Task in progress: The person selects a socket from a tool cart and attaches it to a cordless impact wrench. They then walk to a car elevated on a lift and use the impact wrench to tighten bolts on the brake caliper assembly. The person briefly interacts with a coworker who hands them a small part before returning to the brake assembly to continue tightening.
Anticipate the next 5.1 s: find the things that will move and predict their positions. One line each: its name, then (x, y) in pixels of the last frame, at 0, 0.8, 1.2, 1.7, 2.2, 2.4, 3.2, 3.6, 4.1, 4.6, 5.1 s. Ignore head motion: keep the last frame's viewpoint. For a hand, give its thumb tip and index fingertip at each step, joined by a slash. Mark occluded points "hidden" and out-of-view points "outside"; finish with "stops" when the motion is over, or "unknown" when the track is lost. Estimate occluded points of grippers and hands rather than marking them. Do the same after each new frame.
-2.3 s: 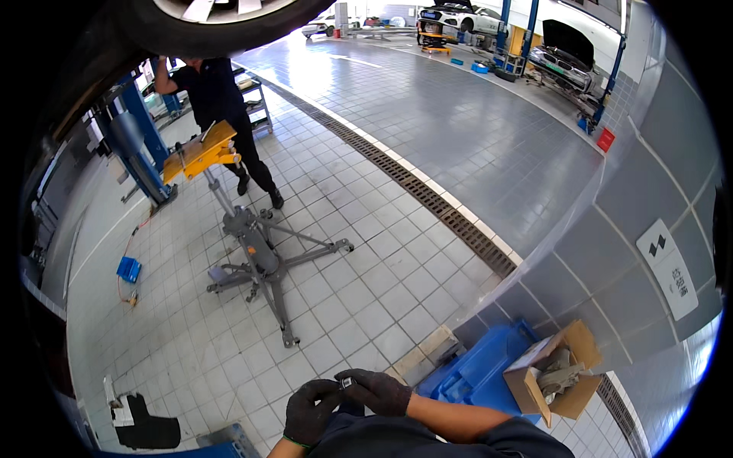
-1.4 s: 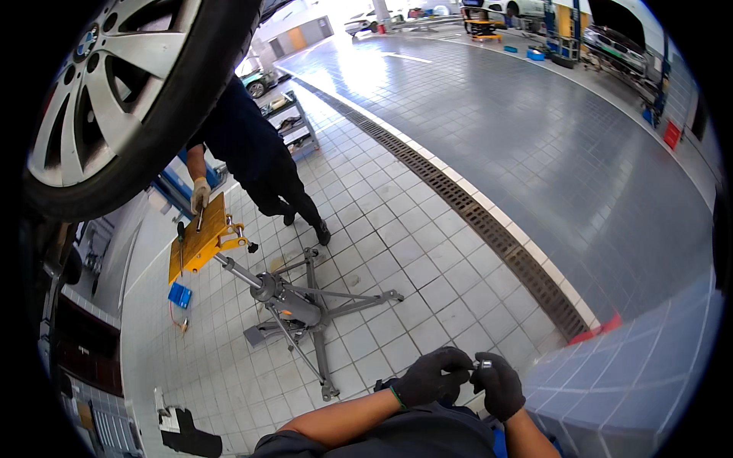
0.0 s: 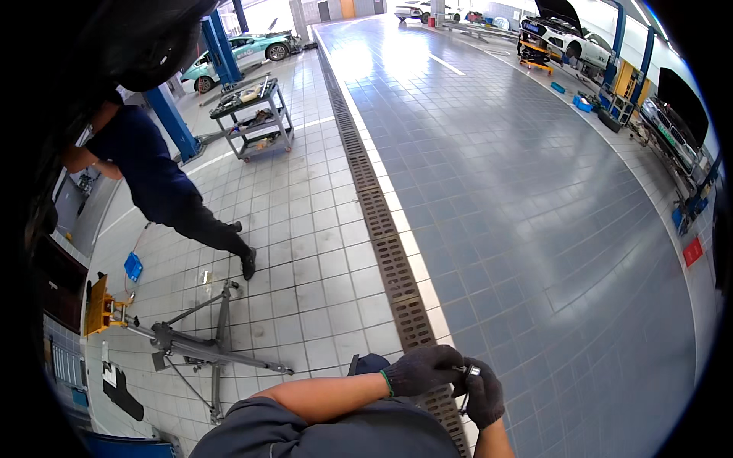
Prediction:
metal sway bar link rod: (470, 376) (487, 263) (408, 372) outside outside outside hidden hidden hidden hidden hidden
left hand: (456, 373)/(459, 362) (472, 258)/(476, 259) (406, 381)/(395, 372) outside outside outside unknown
right hand: (470, 375)/(463, 363) (495, 273)/(489, 276) (416, 369)/(412, 371) outside outside outside unknown

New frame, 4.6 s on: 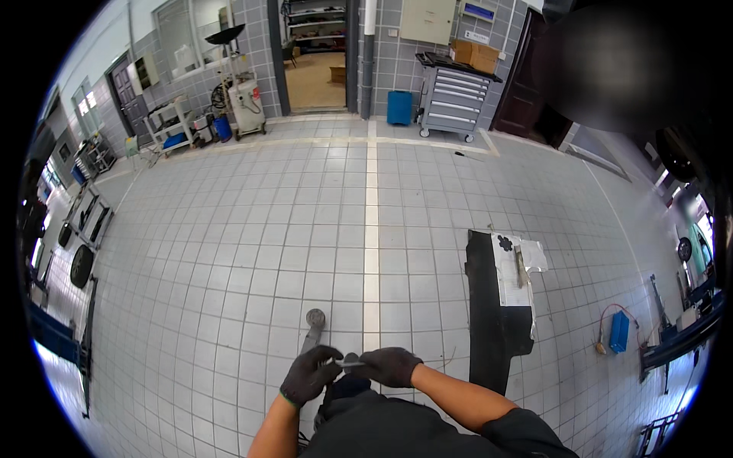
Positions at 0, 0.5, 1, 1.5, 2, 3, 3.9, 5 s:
metal sway bar link rod: (349, 364) (383, 186) (349, 114) (342, 77) (322, 62) (309, 47) (314, 35) (324, 29)
left hand: (340, 366)/(340, 360) (377, 173)/(373, 176) (344, 107)/(344, 109) (331, 71)/(331, 74) (312, 61)/(314, 65) (302, 48)/(302, 49) (309, 32)/(309, 34) (319, 27)/(320, 28)
right hand: (360, 373)/(362, 369) (387, 192)/(388, 196) (353, 118)/(354, 124) (357, 79)/(356, 82) (332, 58)/(331, 61) (317, 45)/(316, 46) (321, 35)/(320, 36) (329, 30)/(328, 31)

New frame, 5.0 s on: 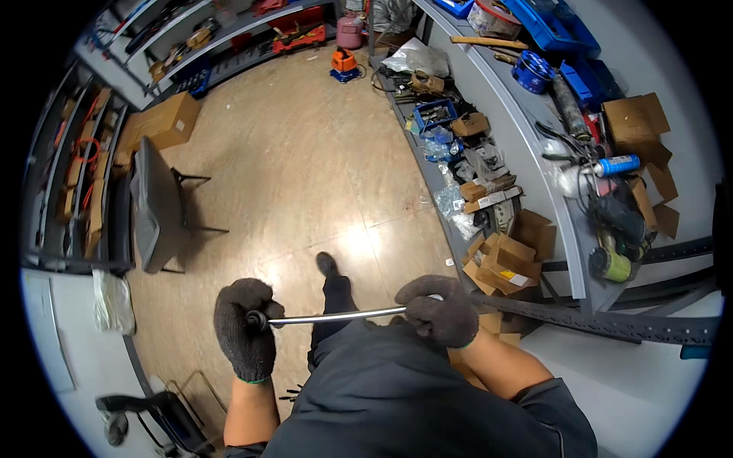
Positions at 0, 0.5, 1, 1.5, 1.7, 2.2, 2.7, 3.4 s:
metal sway bar link rod: (341, 316) (316, 91) (299, 22) outside outside outside outside outside
left hand: (231, 304)/(256, 298) (278, 61)/(289, 62) (311, 8)/(319, 14) outside outside outside outside outside
right hand: (409, 301)/(396, 300) (368, 124)/(368, 120) (326, 37)/(328, 38) (343, 17)/(352, 17) (380, 15)/(391, 17) (447, 1)/(460, 1) outside outside

